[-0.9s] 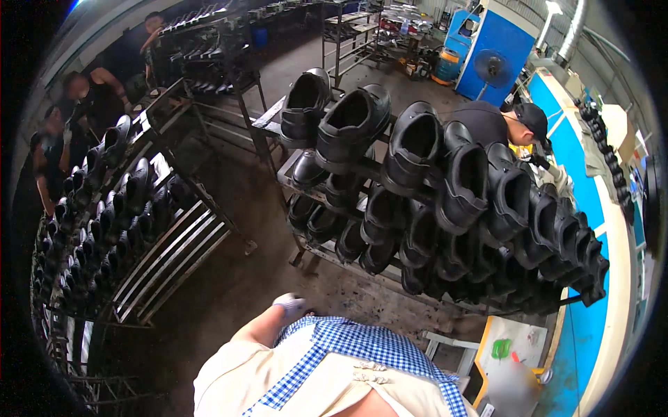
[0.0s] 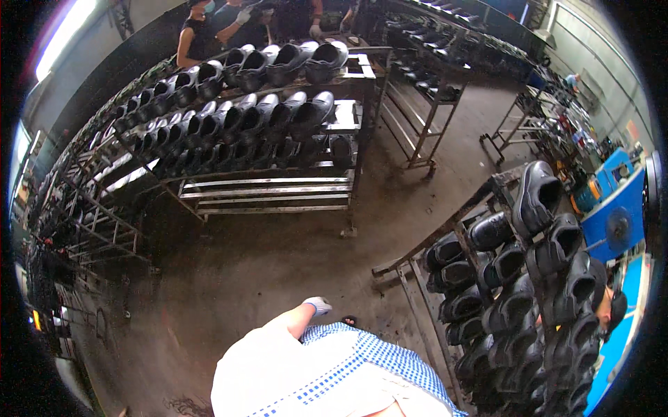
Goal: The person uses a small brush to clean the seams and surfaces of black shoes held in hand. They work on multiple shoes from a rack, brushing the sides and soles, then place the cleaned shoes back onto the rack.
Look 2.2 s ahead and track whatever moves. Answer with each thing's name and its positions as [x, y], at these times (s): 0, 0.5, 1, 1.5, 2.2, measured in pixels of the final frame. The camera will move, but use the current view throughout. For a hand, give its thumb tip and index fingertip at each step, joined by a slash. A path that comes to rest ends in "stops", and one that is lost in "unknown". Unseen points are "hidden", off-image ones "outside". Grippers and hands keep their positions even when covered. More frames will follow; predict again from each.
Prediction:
left hand: [330, 309]/[326, 312] [318, 322]/[315, 321] [288, 295]/[292, 296] [247, 202]/[256, 203] [235, 153]/[244, 148]
right hand: [400, 331]/[403, 333] [387, 341]/[389, 343] [385, 307]/[385, 314] [370, 172]/[372, 174] [370, 111]/[379, 110]

